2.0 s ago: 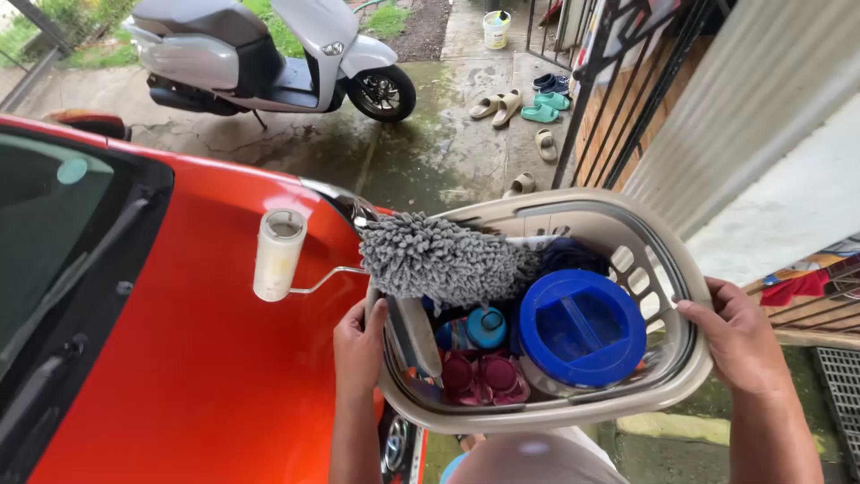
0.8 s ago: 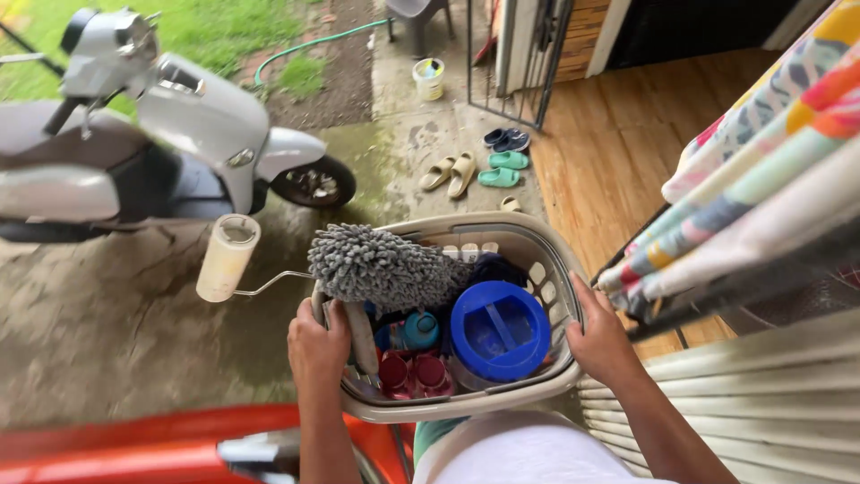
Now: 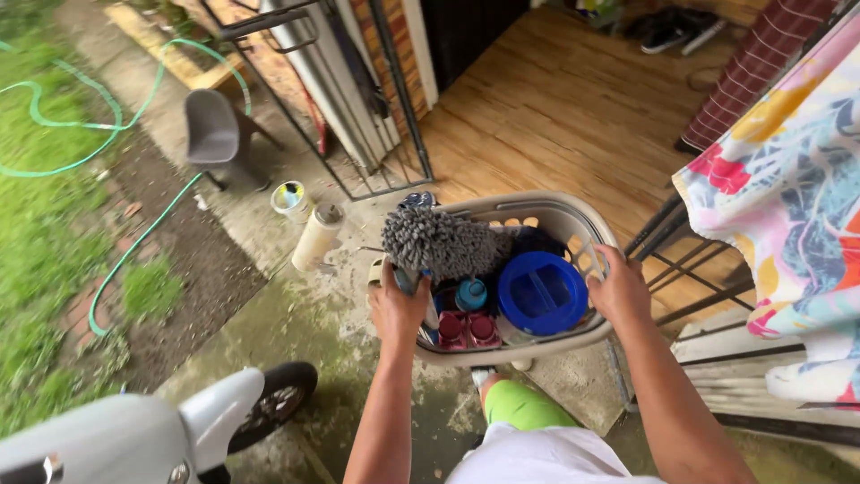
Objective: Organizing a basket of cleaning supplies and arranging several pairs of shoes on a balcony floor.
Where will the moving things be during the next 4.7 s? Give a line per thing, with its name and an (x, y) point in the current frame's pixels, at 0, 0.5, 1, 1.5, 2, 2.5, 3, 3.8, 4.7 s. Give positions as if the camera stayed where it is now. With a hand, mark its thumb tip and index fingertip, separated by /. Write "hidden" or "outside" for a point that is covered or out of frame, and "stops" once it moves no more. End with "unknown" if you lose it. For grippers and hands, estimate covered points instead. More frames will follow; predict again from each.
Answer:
beige plastic basket: (508, 280) (514, 129) (555, 7) outside outside outside outside outside outside
gray microfiber duster: (443, 245) (473, 134) (526, 44) outside outside outside outside outside outside
white roller with wire handle: (317, 238) (370, 102) outside outside outside outside outside outside outside
gray squeegee: (419, 298) (447, 177) (490, 69) outside outside outside outside outside outside
round container with blue lid: (542, 293) (552, 161) (577, 47) outside outside outside outside outside outside
teal-capped bottle: (472, 293) (492, 176) (529, 73) outside outside outside outside outside outside
pink bottle: (451, 329) (468, 214) (500, 112) (533, 35) outside outside outside outside outside
pink bottle: (481, 328) (493, 206) (521, 95) (555, 14) outside outside outside outside outside
left hand: (426, 279)/(383, 258) (457, 156)/(426, 132) (504, 42)/(488, 32) outside outside outside outside outside outside
right hand: (584, 276)/(597, 243) (620, 186)/(619, 155) (642, 98)/(650, 72) (667, 28)/(678, 0) outside outside outside outside (706, 5)/(717, 8)

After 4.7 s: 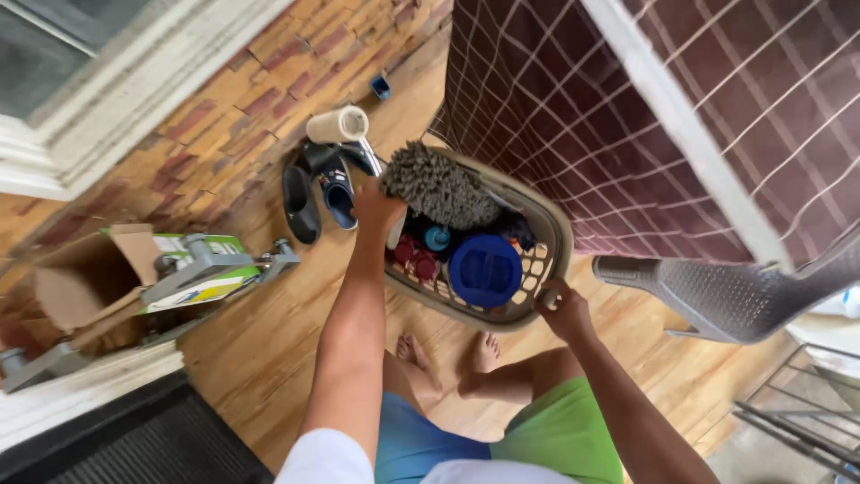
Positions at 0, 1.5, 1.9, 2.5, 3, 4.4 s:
gray microfiber duster: (441, 188) (446, 198) (453, 195) (483, 212) (495, 207) (496, 202)
white roller with wire handle: (337, 126) (391, 151) (391, 151) (391, 151) (392, 151) (389, 144)
gray squeegee: (395, 226) (403, 185) (407, 182) (430, 187) (457, 223) (452, 209)
round container with blue lid: (485, 270) (447, 291) (458, 303) stops
left hand: (409, 190)/(378, 180) (418, 223)/(402, 205) (412, 221)/(406, 205) (426, 221)/(420, 205) (452, 253)/(446, 227) (424, 216)/(421, 207)
right hand: (534, 297)/(545, 279) (450, 271)/(461, 247) (421, 208)/(426, 175) (480, 229)/(485, 214) (460, 230)/(447, 217) (459, 234)/(444, 210)

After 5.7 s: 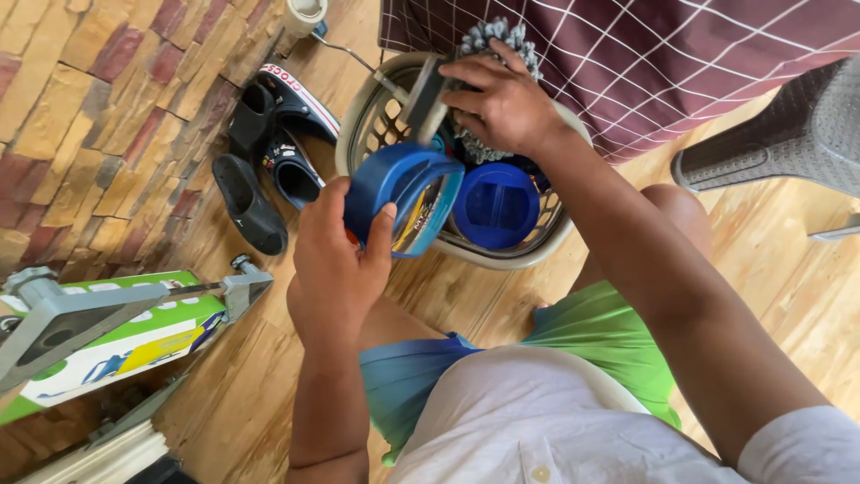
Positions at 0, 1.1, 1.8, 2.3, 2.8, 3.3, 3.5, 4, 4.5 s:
gray microfiber duster: (497, 60) (475, 48) stops
gray squeegee: (426, 98) (369, 72) stops
blue jug with orange cap: (403, 202) (488, 188) (490, 184) (490, 185) (488, 185) (484, 181) (484, 181) (495, 176) (502, 146)
teal-capped bottle: hidden (392, 131) (410, 120) (392, 109) stops
pink bottle: (392, 171) (392, 171) (392, 171) (399, 166) (405, 162) (394, 158) (391, 155) (379, 146) (383, 151)
pink bottle: (419, 188) (419, 188) (419, 188) (418, 184) (417, 181) (416, 176) (423, 164) (412, 152) (409, 156)
left hand: (388, 203)/(347, 175) (416, 147)/(405, 145) (407, 143)/(404, 103) (423, 169)/(403, 142) (404, 163)/(390, 158) (432, 209)/(428, 182) (425, 186)/(425, 160) (413, 178)/(410, 148) (484, 203)/(474, 171)
right hand: (464, 123)/(444, 97) (508, 210)/(504, 163) (504, 204)/(508, 159) (495, 182)/(504, 153) (493, 183)/(501, 155) (489, 192)/(495, 155) (494, 211)/(498, 144) (438, 221)/(428, 147) (494, 200)/(487, 136)

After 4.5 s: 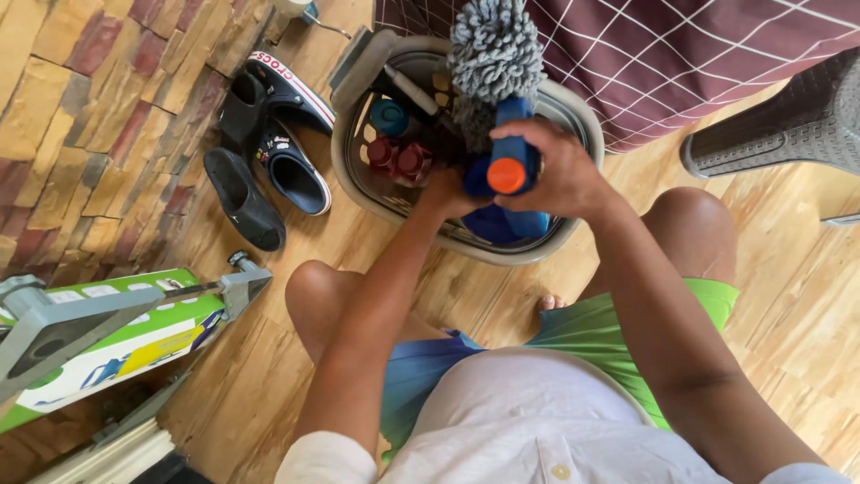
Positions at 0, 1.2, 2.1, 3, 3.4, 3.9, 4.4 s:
beige plastic basket: (468, 151) (468, 151) (469, 164) (449, 198) (447, 187) (429, 167) (428, 167)
gray microfiber duster: (493, 60) (493, 60) (453, 91) (455, 128) (461, 124) (453, 90) (458, 92)
white roller with wire handle: (293, 5) (293, 5) outside outside outside outside outside
gray squeegee: (360, 66) (360, 66) (368, 72) (379, 74) (385, 66) (379, 19) (383, 18)
round container with blue lid: (505, 212) (462, 190) (460, 197) (436, 220) (435, 215) (411, 183) (411, 183)
blue jug with orange cap: (511, 148) (521, 214) (522, 222) (489, 263) (485, 260) (452, 235) (453, 234)
teal-capped bottle: (388, 117) (388, 117) (385, 126) (388, 131) (391, 123) (385, 84) (388, 80)
pink bottle: (383, 153) (383, 153) (378, 162) (371, 161) (372, 154) (360, 109) (361, 107)
pink bottle: (413, 163) (413, 163) (406, 165) (396, 172) (397, 165) (384, 127) (386, 124)
left hand: (489, 202)/(478, 168) (439, 180)/(412, 150) (354, 158)/(317, 143) (342, 168)/(321, 157) (385, 228)/(369, 214) (362, 191)/(349, 188) (373, 204)/(365, 214)
right hand: (502, 206)/(493, 138) (545, 196)/(549, 170) (582, 166)/(592, 133) (548, 190)/(566, 174) (550, 193)/(554, 179) (524, 177)/(531, 172) (510, 161)/(510, 136)

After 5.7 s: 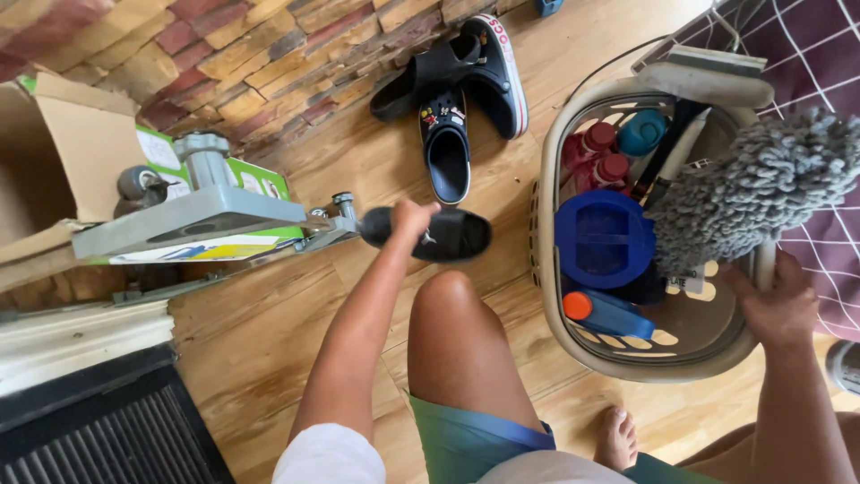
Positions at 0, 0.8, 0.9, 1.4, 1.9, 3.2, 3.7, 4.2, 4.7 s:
beige plastic basket: (656, 231) (659, 250) (656, 248) (654, 251) (640, 239) stops
black slide sandal: (427, 233) (445, 289) (445, 289) (445, 289) (436, 293) (449, 173) (394, 123) (344, 104) (328, 101)
black slide sandal: (423, 77) (423, 74) (410, 70) (434, 250) (439, 245) (372, 200) (329, 150) (287, 128) (271, 133)
left hand: (439, 206)/(422, 215) (436, 70)/(406, 56) (427, 74)/(408, 67) (444, 275)/(438, 265) (445, 265)/(430, 247) (390, 204)/(406, 201) (346, 153)/(357, 145) (303, 134)/(313, 119) (294, 139)/(307, 138)
right hand: (724, 268)/(761, 263) (720, 266)/(751, 272) (716, 268)/(751, 279) (755, 302)/(790, 301) (528, 316)/(533, 292) (415, 250)/(403, 218) (378, 241)/(364, 208) (428, 241)/(417, 214) (432, 221)/(429, 202)

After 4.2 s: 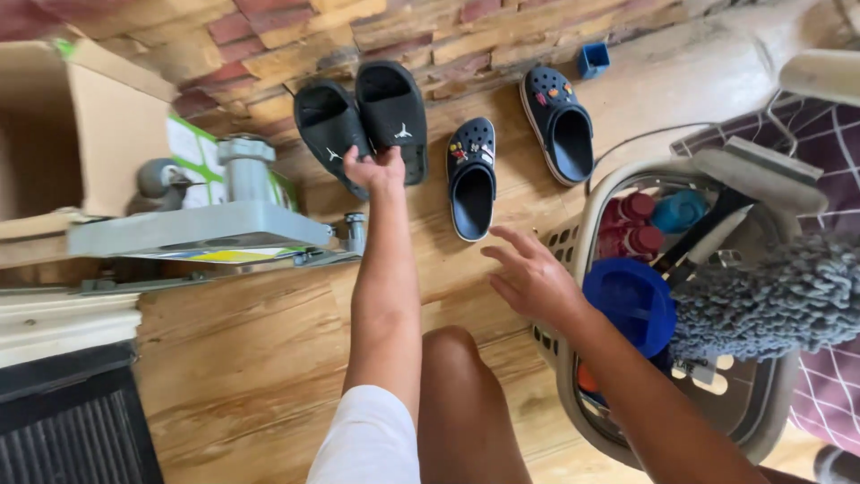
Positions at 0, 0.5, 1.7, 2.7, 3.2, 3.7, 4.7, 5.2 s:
beige plastic basket: (679, 309) (679, 309) (679, 309) (679, 309) (679, 309) (679, 309) (658, 317) (597, 211)
gray microfiber duster: (769, 302) (769, 302) (769, 302) (769, 302) (769, 302) (769, 302) (746, 288) (677, 183)
white roller with wire handle: (822, 74) (822, 74) hidden hidden hidden hidden (839, 84) outside
gray squeegee: (759, 177) (759, 177) (759, 177) (759, 177) (759, 177) (759, 177) (723, 172) (679, 82)
round container with blue lid: (629, 307) (629, 307) (629, 307) (629, 307) (629, 307) (629, 307) (621, 306) (564, 212)
blue jug with orange cap: (591, 378) (591, 378) (591, 378) (591, 378) (591, 378) (591, 378) (612, 381) (540, 278)
teal-capped bottle: (679, 211) (679, 211) (679, 211) (679, 211) (679, 211) (679, 211) (668, 208) (633, 130)
pink bottle: (632, 210) (632, 210) (632, 210) (632, 210) (632, 210) (632, 210) (617, 204) (596, 123)
pink bottle: (642, 242) (642, 242) hidden hidden hidden hidden (629, 237) (588, 153)
black slide sandal: (392, 121) (376, 117) (372, 125) stops
black slide sandal: (333, 134) (313, 137) (321, 145) stops
navy Crocs clog with charms: (472, 177) (472, 177) (458, 123) (438, 91) (434, 92) (435, 96) (478, 107) (478, 107)
navy Crocs clog with charms: (558, 125) (558, 125) (549, 117) (529, 93) (487, 84) (484, 87) (529, 84) (529, 84)
left hand: (350, 144)/(360, 130) (342, 147)/(349, 148) (446, 148)/(454, 148) (433, 119)/(431, 119) (433, 121)/(428, 128) (432, 124)/(437, 128) (602, 326)/(574, 257) (528, 190)/(527, 139)
right hand: (487, 279)/(482, 250) (498, 260)/(500, 240) (555, 69)/(561, 97) (525, 104)/(513, 106) (487, 100)/(483, 100) (487, 92)/(485, 95) (751, 395)/(794, 384) (672, 305)/(687, 306)

